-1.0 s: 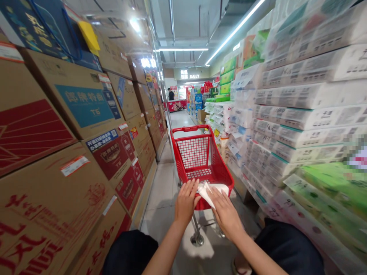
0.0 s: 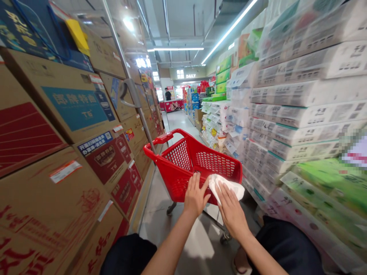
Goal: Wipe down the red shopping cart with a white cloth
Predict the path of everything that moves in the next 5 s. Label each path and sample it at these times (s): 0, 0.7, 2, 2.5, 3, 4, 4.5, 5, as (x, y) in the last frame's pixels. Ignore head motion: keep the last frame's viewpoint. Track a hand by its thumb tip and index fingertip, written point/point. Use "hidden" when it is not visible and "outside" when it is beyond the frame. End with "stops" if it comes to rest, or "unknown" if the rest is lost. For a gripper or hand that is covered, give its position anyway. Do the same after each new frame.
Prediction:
red shopping cart: (196, 171) (197, 172) (202, 176) stops
white cloth: (225, 187) (228, 175) (220, 177) (203, 177) (200, 176) (197, 176) (191, 176) (195, 177)
left hand: (210, 194)/(208, 177) (194, 181)/(195, 169) (179, 184)/(185, 172) (176, 185)/(174, 168) (173, 185)/(173, 168) (174, 186)/(176, 168) (177, 186)/(177, 169) (178, 186)/(178, 168)
right hand: (221, 203)/(217, 187) (223, 183)/(220, 170) (219, 186)/(214, 172) (200, 186)/(195, 171) (197, 182)/(190, 170) (196, 185)/(188, 171) (184, 187)/(178, 171) (191, 186)/(184, 170)

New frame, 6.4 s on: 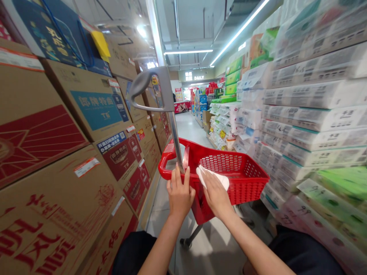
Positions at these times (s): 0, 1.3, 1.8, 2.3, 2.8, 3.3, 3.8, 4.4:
red shopping cart: (213, 179) (203, 174) (203, 174) (202, 174) (197, 177) (198, 174) (199, 177) (201, 177)
white cloth: (212, 178) (245, 182) (235, 180) (246, 188) (231, 194) (233, 191) (229, 196) (233, 196)
left hand: (189, 186)/(188, 168) (198, 190)/(202, 174) (197, 190)/(203, 175) (197, 187)/(197, 171) (207, 192)/(200, 179) (206, 189)/(199, 175) (203, 194)/(195, 180) (203, 205)/(206, 188)
right hand: (209, 187)/(202, 170) (235, 187)/(230, 173) (232, 190)/(225, 177) (243, 197)/(237, 183) (236, 206)/(226, 194) (234, 202)/(227, 193) (236, 208)/(225, 196) (242, 210)/(230, 198)

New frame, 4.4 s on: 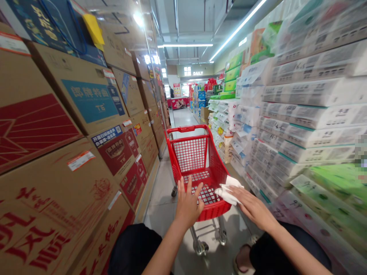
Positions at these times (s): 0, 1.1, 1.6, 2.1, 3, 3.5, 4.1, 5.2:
red shopping cart: (199, 172) (195, 170) (193, 171) (196, 171) (201, 172) (205, 171) (206, 171) (208, 172)
white cloth: (229, 190) (213, 175) (209, 193) (215, 174) (223, 163) (223, 168) (223, 168) (232, 162)
left hand: (200, 199)/(203, 183) (191, 193)/(195, 179) (188, 196)/(194, 179) (190, 200)/(199, 183) (192, 198)/(199, 185) (203, 198)/(207, 180) (205, 202)/(207, 180) (194, 197)/(191, 176)
right hand: (238, 204)/(226, 192) (221, 182)/(211, 173) (218, 202)/(207, 193) (220, 179)/(213, 173) (229, 171)/(219, 162) (231, 177)/(221, 167) (231, 177)/(221, 167) (234, 171)/(227, 160)

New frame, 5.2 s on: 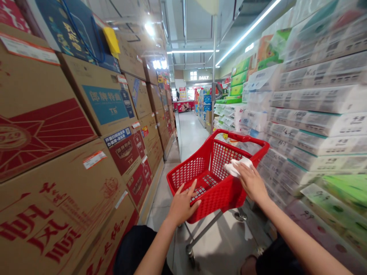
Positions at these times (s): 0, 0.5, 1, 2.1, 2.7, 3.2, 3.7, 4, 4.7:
red shopping cart: (214, 176) (213, 177) (215, 176) (212, 169) (213, 170) (209, 170) (208, 171) (206, 172) (209, 176)
white cloth: (238, 167) (220, 180) (214, 185) (218, 194) (225, 196) (240, 187) (232, 195) (247, 190) (258, 186)
left hand: (200, 201)/(196, 179) (201, 201)/(194, 180) (202, 199)/(195, 179) (213, 206)/(210, 184) (215, 202)/(211, 183) (216, 203)/(213, 185) (220, 200)/(219, 182) (217, 194)/(216, 177) (203, 182)/(204, 170)
right hand: (240, 176)/(233, 165) (229, 189)/(220, 177) (218, 198)/(210, 184) (224, 209)/(214, 196) (225, 210)/(217, 194) (240, 201)/(237, 186) (236, 207)/(230, 193) (248, 205)/(247, 189) (256, 197)/(250, 183)

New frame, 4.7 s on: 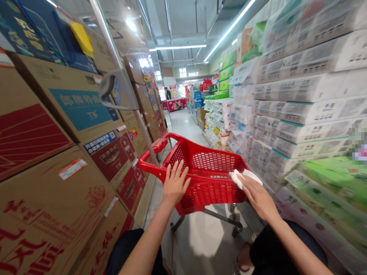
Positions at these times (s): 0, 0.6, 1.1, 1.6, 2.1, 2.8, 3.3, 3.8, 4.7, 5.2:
red shopping cart: (198, 174) (203, 175) (202, 176) (205, 174) (206, 174) (207, 173) (206, 173) (205, 174) (201, 175) (202, 174)
white cloth: (245, 179) (218, 180) (244, 180) (241, 174) (195, 172) (200, 172) (224, 175) (234, 176) (244, 178) (224, 179)
left hand: (192, 180)/(192, 169) (201, 185)/(201, 170) (192, 184)/(196, 169) (182, 181)/(183, 167) (180, 181)/(181, 165) (184, 183)/(187, 167) (189, 183)/(194, 169) (190, 184)/(197, 171) (191, 186)/(196, 173) (197, 189)/(202, 173)
right hand: (243, 190)/(237, 177) (211, 182)/(206, 175) (245, 183)/(239, 174) (235, 181)/(232, 168) (194, 182)/(189, 168) (196, 181)/(192, 167) (216, 181)/(212, 168) (233, 184)/(224, 171) (242, 186)/(234, 173) (222, 185)/(214, 173)

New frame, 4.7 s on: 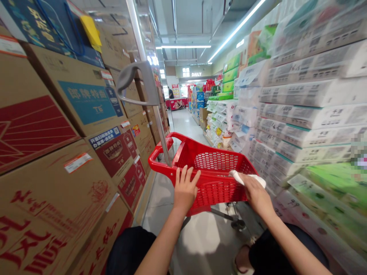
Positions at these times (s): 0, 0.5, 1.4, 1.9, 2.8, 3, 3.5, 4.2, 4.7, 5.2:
red shopping cart: (205, 174) (206, 173) (206, 170) (205, 173) (201, 173) (199, 173) (194, 171) (190, 170) (195, 171) (209, 173)
white cloth: (248, 179) (228, 179) (231, 193) (244, 184) (216, 202) (224, 196) (209, 199) (205, 180) (198, 187) (207, 183)
left hand: (195, 185)/(200, 172) (201, 188)/(207, 173) (209, 182)/(202, 169) (200, 181)/(195, 169) (201, 190)/(196, 178) (201, 194)/(199, 180) (187, 190)/(190, 176) (197, 192)/(194, 178) (177, 187)/(178, 175) (200, 194)/(197, 182)
right hand: (246, 187)/(238, 173) (226, 186)/(219, 173) (237, 207)/(224, 190) (252, 195)/(242, 183) (229, 211)/(216, 200) (233, 199)/(222, 190) (223, 211)/(211, 200) (212, 178)/(205, 175) (208, 188)/(199, 182) (219, 188)/(209, 178)

